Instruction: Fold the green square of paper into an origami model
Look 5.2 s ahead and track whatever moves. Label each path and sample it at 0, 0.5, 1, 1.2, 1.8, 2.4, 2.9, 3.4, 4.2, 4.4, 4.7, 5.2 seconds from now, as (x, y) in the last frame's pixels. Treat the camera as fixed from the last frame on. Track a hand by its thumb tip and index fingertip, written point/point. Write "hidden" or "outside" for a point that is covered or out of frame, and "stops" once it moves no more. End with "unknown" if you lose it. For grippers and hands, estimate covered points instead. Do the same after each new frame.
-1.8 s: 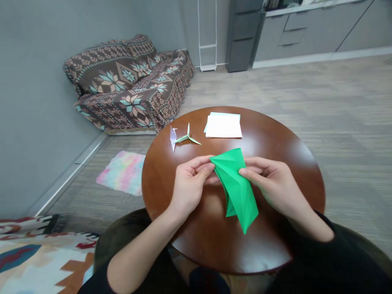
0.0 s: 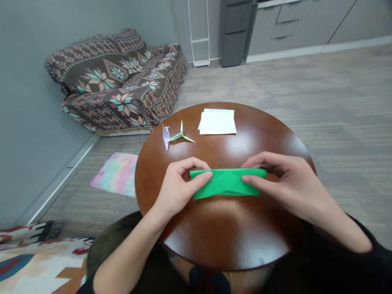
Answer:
green square of origami paper: (227, 182) (232, 196) (230, 181) (226, 183) (221, 216) (234, 196) (227, 203) (226, 209) (225, 191) (226, 190) (229, 190) (249, 178)
left hand: (214, 174)/(210, 175) (229, 194)/(225, 193) (225, 175)/(229, 174) (218, 168)/(225, 172) (231, 190)/(227, 202) (225, 189)/(225, 194) (221, 189)/(224, 195) (224, 193)/(226, 197) (219, 177)/(215, 180) (223, 180)/(219, 182) (223, 185)/(218, 187) (212, 187)/(210, 186)
right hand: (244, 177)/(244, 175) (237, 175)/(239, 160) (234, 168)/(234, 169) (229, 169)/(230, 173) (228, 187)/(230, 187) (242, 181)/(243, 187) (240, 193)/(238, 199) (236, 194)/(232, 200) (242, 174)/(244, 178) (239, 172)/(241, 180) (241, 172)/(243, 178) (265, 157)/(268, 163)

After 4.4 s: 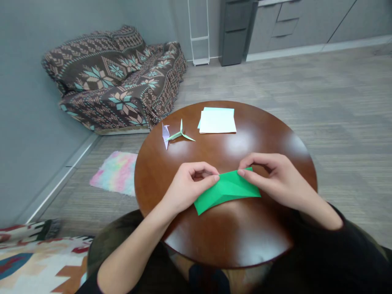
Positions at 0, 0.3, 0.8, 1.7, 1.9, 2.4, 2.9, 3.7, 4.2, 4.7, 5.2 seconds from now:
green square of origami paper: (226, 189) (229, 189) (249, 177) (230, 190) (219, 168) (217, 163) (221, 162) stops
left hand: (223, 179)/(219, 180) (222, 183)/(218, 186) (212, 185)/(210, 185) (226, 197)/(239, 173) (217, 173)/(225, 158) (222, 174)/(219, 149) (224, 176)/(212, 147) (209, 161)/(190, 138) (216, 171)/(212, 154) stops
right hand: (239, 171)/(241, 178) (241, 171)/(243, 177) (265, 156)/(268, 161) (244, 170)/(242, 169) (252, 146)/(252, 140) (226, 167)/(224, 165) (226, 169)/(228, 165) (241, 155)/(259, 153) (240, 162)/(240, 156) (238, 167)/(240, 153) (243, 163)/(245, 155)

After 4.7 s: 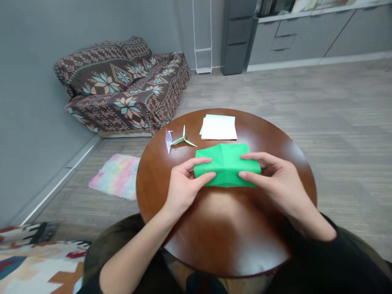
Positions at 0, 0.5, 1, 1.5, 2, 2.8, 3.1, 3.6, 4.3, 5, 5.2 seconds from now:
green square of origami paper: (227, 166) (224, 167) (229, 190) (231, 192) (228, 186) (230, 213) (230, 213) (228, 208) (227, 188) (230, 201) (229, 199)
left hand: (218, 175)/(212, 162) (216, 175)/(211, 161) (227, 188)/(225, 179) (226, 185)/(225, 175) (222, 176)/(216, 177) (230, 192)/(227, 185) (229, 191)/(224, 184) (229, 188)/(220, 178) (218, 179)/(209, 171) (225, 188)/(216, 177) (222, 181)/(216, 175)
right hand: (239, 173)/(241, 160) (244, 170)/(246, 162) (229, 193)/(222, 179) (230, 195)/(232, 197) (227, 184)/(227, 177) (232, 190)/(240, 192) (225, 193)/(231, 194) (224, 193)/(233, 188) (222, 189)/(226, 173) (228, 178)/(228, 181) (228, 178)/(228, 180)

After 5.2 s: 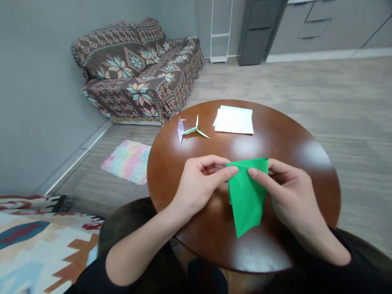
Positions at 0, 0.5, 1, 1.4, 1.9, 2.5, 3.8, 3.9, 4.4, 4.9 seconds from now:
green square of origami paper: (247, 194) (251, 197) (252, 195) (249, 200) (248, 195) (262, 191) (246, 185) stops
left hand: (242, 174)/(235, 167) (243, 177)/(236, 168) (246, 176)/(235, 173) (248, 172)/(236, 179) (239, 163)/(234, 169) (262, 217)/(261, 210) (251, 178)/(258, 182) (251, 179)/(258, 182) (252, 176)/(250, 172) (251, 177)/(250, 174)
right hand: (247, 171)/(246, 173) (254, 168)/(252, 173) (254, 166)/(252, 169) (249, 167)/(246, 172) (247, 191)/(246, 184) (259, 173)/(268, 148) (258, 159)/(256, 160) (257, 159)/(256, 161) (252, 166)/(258, 167) (252, 166)/(258, 165)

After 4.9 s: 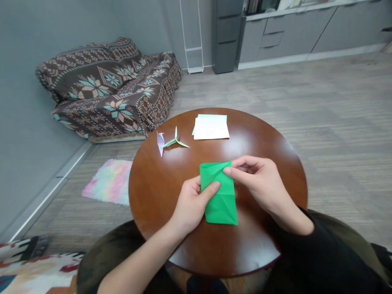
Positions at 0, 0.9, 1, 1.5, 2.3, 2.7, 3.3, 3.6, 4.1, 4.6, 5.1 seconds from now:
green square of origami paper: (219, 193) (217, 199) (217, 199) (218, 201) (215, 202) (217, 228) (215, 238) (217, 230) (218, 225) stops
left hand: (223, 183)/(225, 180) (213, 176)/(219, 172) (212, 175)/(218, 173) (210, 176)/(217, 176) (201, 170)/(212, 174) (221, 184)/(216, 204) (226, 193)/(207, 211) (227, 194)/(213, 212) (224, 193)/(215, 212) (223, 199)/(210, 213) (222, 197)/(216, 213)
right hand: (221, 173)/(228, 171) (220, 178)/(228, 177) (220, 178)/(228, 177) (220, 178)/(229, 177) (219, 179)/(227, 179) (219, 181)/(220, 182) (228, 195)/(228, 200) (231, 192)/(231, 194) (229, 190)/(231, 191) (230, 195)/(228, 200) (231, 188)/(232, 192)

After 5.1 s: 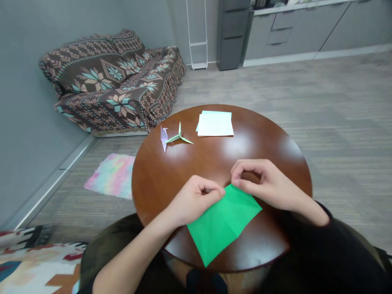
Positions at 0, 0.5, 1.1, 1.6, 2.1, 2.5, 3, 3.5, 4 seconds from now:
green square of origami paper: (223, 220) (230, 204) (225, 169) (222, 170) (214, 187) (211, 188) (212, 189) (214, 189) (216, 194)
left hand: (227, 193)/(220, 209) (221, 190)/(219, 202) (204, 163)/(204, 169) (214, 170)/(206, 167) (210, 166)/(211, 165) (208, 168)/(211, 165) (210, 167)/(211, 166) (214, 171)/(215, 170) (215, 171)/(216, 172)
right hand: (236, 185)/(237, 189) (236, 176)/(239, 182) (234, 169)/(235, 159) (233, 176)/(231, 166) (219, 184)/(215, 192) (218, 181)/(222, 194) (219, 181)/(223, 195) (224, 173)/(226, 180) (225, 169)/(228, 180)

